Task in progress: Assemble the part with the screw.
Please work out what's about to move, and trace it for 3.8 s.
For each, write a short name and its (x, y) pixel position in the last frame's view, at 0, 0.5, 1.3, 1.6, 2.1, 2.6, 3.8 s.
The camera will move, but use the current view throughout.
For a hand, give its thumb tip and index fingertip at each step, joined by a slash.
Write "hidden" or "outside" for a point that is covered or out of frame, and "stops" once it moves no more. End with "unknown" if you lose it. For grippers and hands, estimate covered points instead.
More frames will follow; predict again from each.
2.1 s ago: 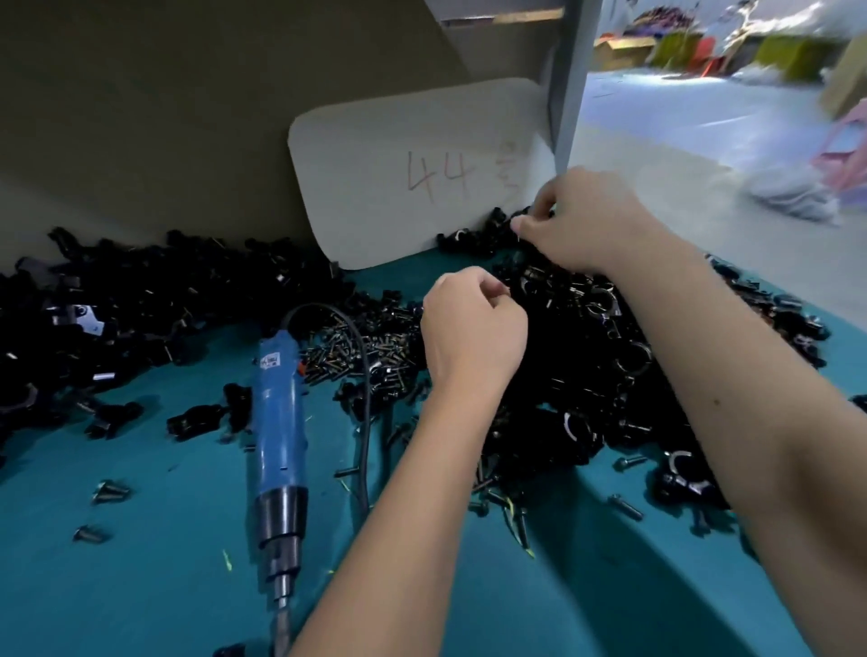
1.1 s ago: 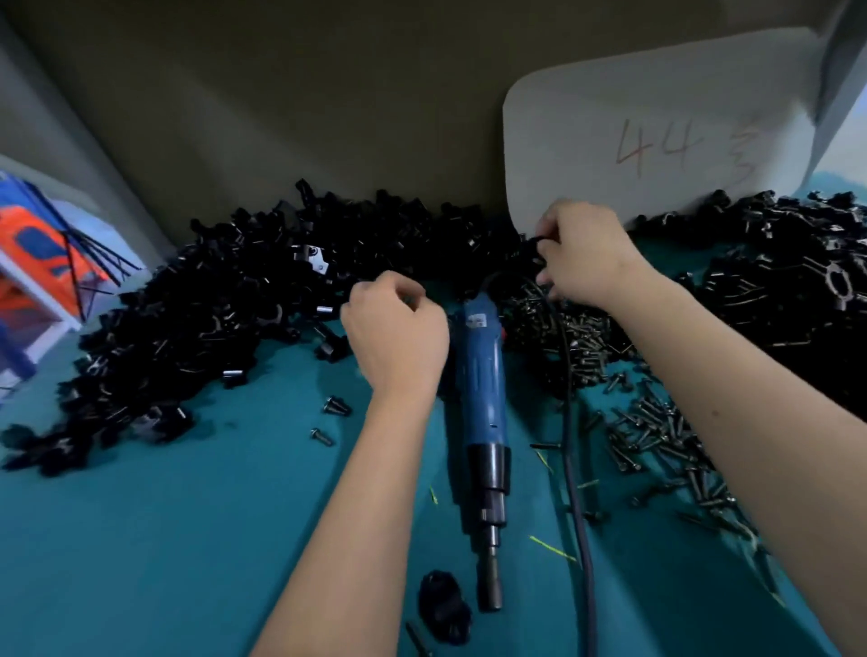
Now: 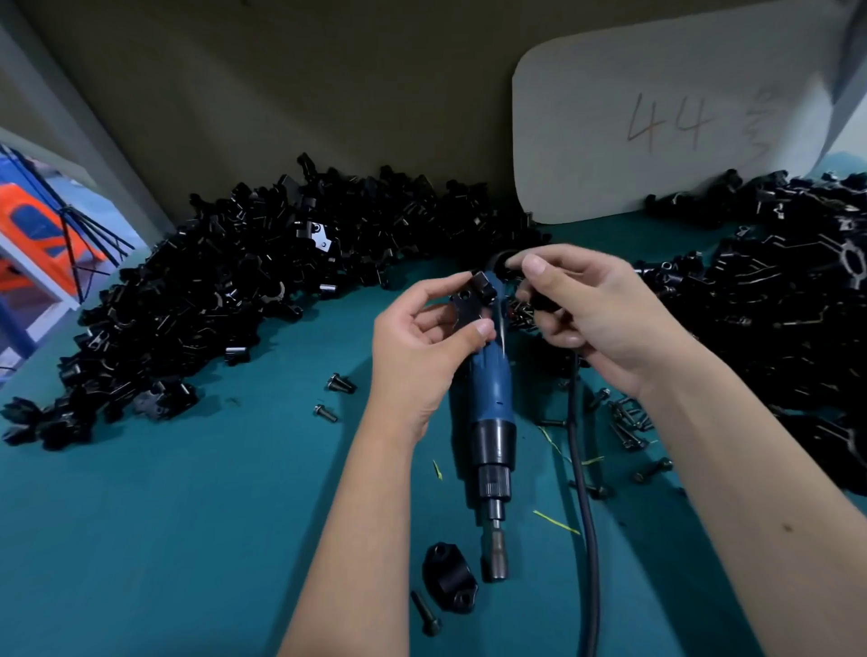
black clamp body: (473, 298) (478, 300) (507, 286) (518, 286) (529, 289) (542, 300) (523, 301)
black clamp cap: (522, 272) (509, 287) (525, 280) (534, 281) (546, 288) (561, 290) (541, 283)
left hand: (490, 330)/(472, 281) (493, 324)/(481, 280) (525, 290)/(513, 270) (529, 296)/(522, 277) (540, 289)/(543, 279) (557, 289)/(545, 280) (530, 276)/(530, 273)
right hand: (526, 263)/(511, 268) (502, 301)/(499, 284) (535, 302)/(531, 289) (543, 306)/(536, 289) (555, 315)/(544, 301) (665, 418)/(653, 400) (599, 333)/(605, 340)

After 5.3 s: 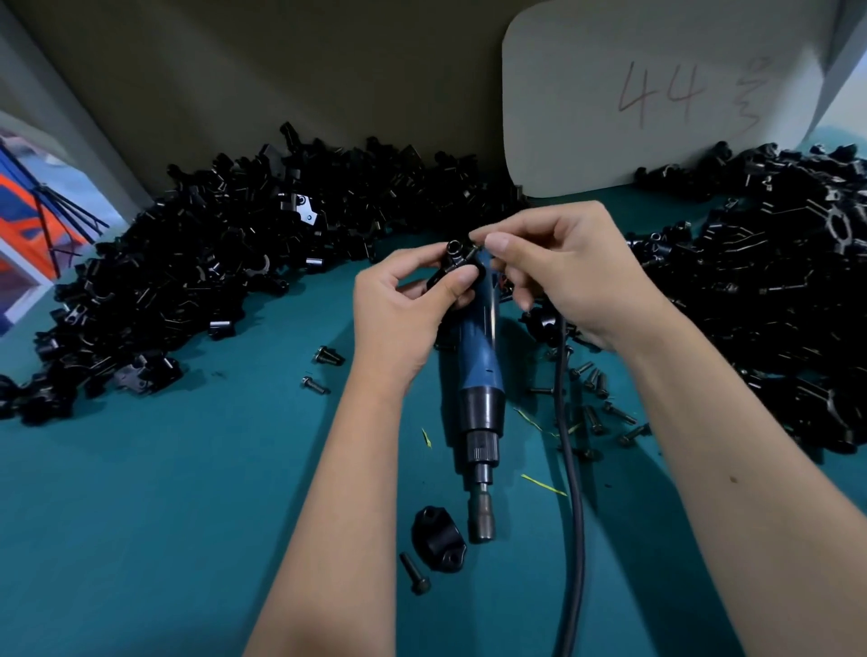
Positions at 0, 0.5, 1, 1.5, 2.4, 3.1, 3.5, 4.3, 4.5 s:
dark metal screw: (454, 248) (449, 232) (446, 225) (449, 232) (440, 220) (444, 230) (442, 231) (446, 229) (455, 230)
left hand: (470, 274)/(459, 249) (448, 251)/(462, 255) (446, 246)/(465, 249) (446, 250)/(474, 252) (444, 239)/(465, 242) (445, 246)/(465, 264) (447, 244)/(468, 261) (450, 245)/(473, 256) (457, 247)/(481, 255)
right hand: (491, 239)/(476, 241) (495, 223)/(499, 230) (486, 226)/(472, 235) (485, 225)/(463, 240) (473, 218)/(490, 232) (486, 239)/(478, 240) (487, 237)/(474, 237) (489, 224)/(473, 236) (490, 219)/(494, 246)

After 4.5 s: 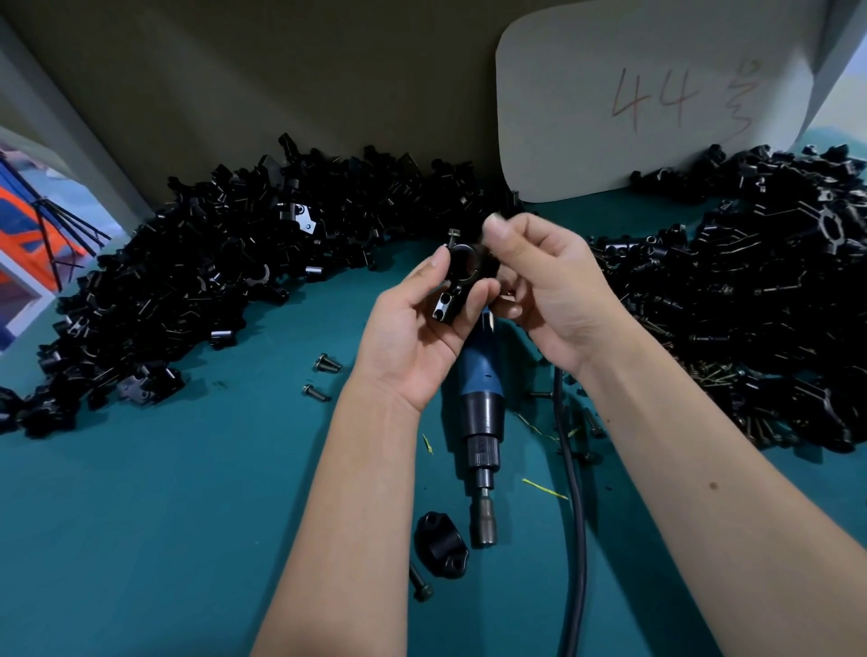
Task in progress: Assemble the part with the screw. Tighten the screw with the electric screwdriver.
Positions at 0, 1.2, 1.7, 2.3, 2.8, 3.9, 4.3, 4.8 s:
blue electric screwdriver: (481, 381) (481, 381) (481, 381) (481, 381) (481, 381) (481, 381) (478, 378) (558, 253)
black clamp body: (455, 284) (455, 284) (461, 277) (462, 272) (464, 275) (456, 273) (394, 296) (407, 315)
black clamp cap: (469, 252) (466, 254) (472, 254) (480, 258) (484, 258) (470, 260) (388, 275) (412, 299)
dark metal screw: hidden hidden (474, 238) hidden hidden (476, 254) (406, 260) (429, 305)
left hand: (454, 254)/(478, 262) (447, 256)/(469, 259) (460, 261)/(466, 256) (484, 280)/(468, 256) (482, 285)/(467, 261) (461, 274)/(451, 258) (378, 265)/(402, 278) (412, 280)/(404, 312)
right hand: (486, 226)/(491, 252) (481, 235)/(496, 253) (486, 228)/(484, 239) (479, 242)/(495, 262) (487, 243)/(500, 290) (495, 210)/(508, 291) (430, 331)/(497, 294) (583, 173)/(564, 206)

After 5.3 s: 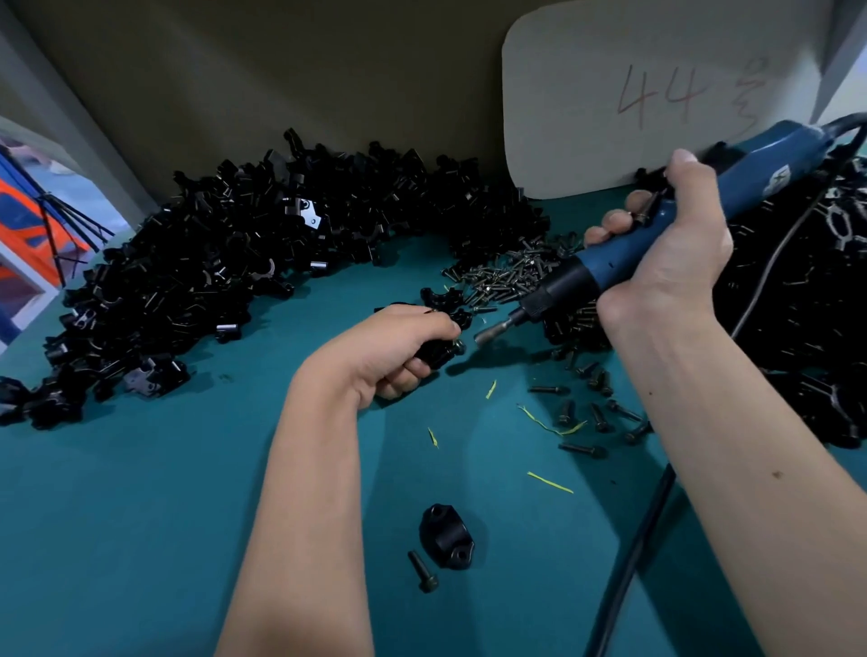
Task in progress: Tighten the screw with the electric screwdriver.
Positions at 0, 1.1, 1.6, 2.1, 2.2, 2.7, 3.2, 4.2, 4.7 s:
blue electric screwdriver: (634, 252) (629, 232) (626, 235) (623, 241) (624, 243) (623, 245) (622, 246) (657, 233) (661, 238)
black clamp body: (436, 350) (446, 354) (449, 354) (447, 354) (446, 354) (445, 354) (447, 354) (457, 333) (461, 330)
left hand: (456, 329)/(446, 347) (465, 337)/(445, 345) (465, 336)/(445, 348) (465, 336)/(443, 349) (465, 336)/(444, 349) (464, 337)/(446, 350) (466, 338)/(446, 350) (512, 355)/(464, 351) (506, 345)/(456, 333)
right hand: (651, 162)/(655, 186) (637, 161)/(655, 180) (636, 162)/(650, 180) (634, 170)/(649, 187) (635, 172)/(648, 187) (632, 176)/(645, 190) (632, 179)/(648, 190) (687, 152)/(685, 184) (679, 160)/(681, 191)

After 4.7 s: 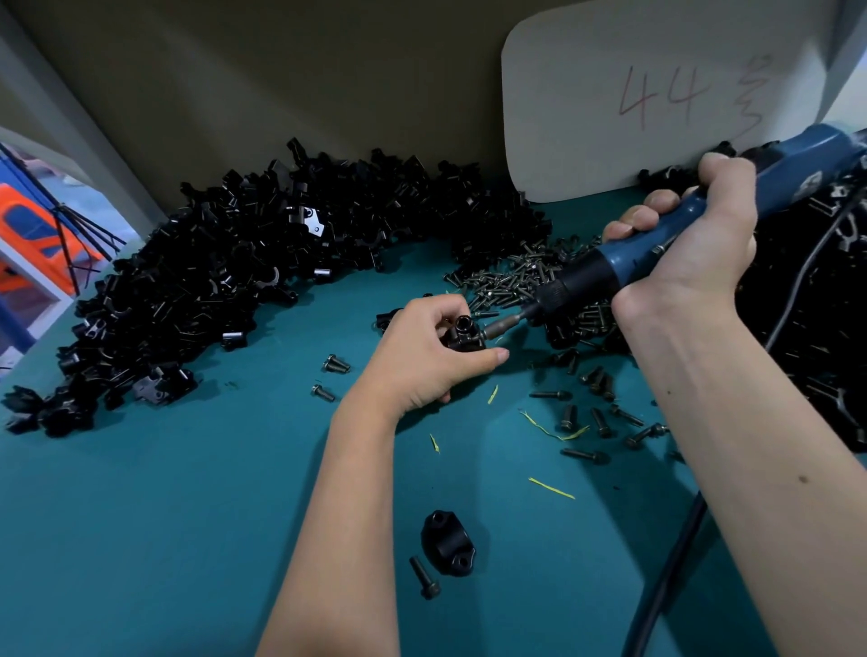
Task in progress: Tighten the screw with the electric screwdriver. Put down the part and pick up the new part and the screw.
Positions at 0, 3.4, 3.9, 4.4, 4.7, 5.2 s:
blue electric screwdriver: (660, 242) hidden (643, 231) (484, 307) (466, 354) (472, 357)
black clamp body: (462, 336) (464, 311) (366, 287) (380, 309) (385, 306) (555, 271)
left hand: (507, 350)/(457, 339) (484, 302)/(470, 299) (410, 264)/(409, 280) (353, 252)/(406, 280) (344, 254)/(390, 292) (585, 272)/(556, 235)

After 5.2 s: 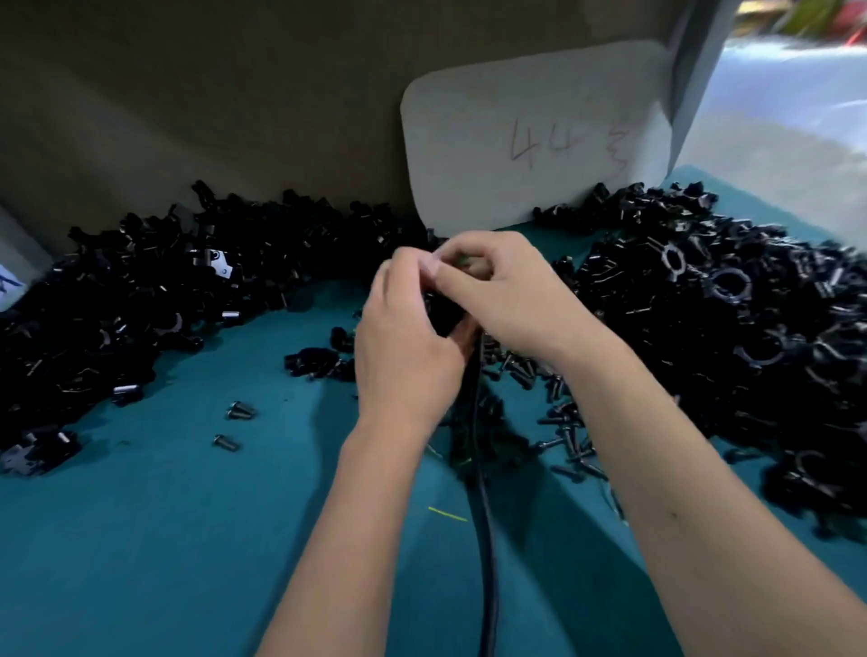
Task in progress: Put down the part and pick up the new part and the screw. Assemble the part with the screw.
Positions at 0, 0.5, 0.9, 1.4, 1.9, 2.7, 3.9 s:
black clamp body: (444, 309) (657, 259) hidden hidden hidden hidden hidden
black clamp body: hidden hidden hidden hidden (383, 286) (363, 311) (389, 325)
black clamp cap: hidden hidden hidden hidden hidden (460, 277) (408, 312)
left hand: (472, 308)/(442, 276) (663, 294)/(637, 269) (580, 247)/(579, 253) (524, 244)/(530, 243) (379, 309)/(406, 286) (362, 288)/(353, 287) (412, 333)/(402, 297)
right hand: (425, 262)/(429, 284) (668, 235)/(656, 251) (582, 195)/(582, 197) (576, 232)/(563, 223) (545, 245)/(544, 243) (460, 265)/(436, 246) (409, 313)/(393, 296)

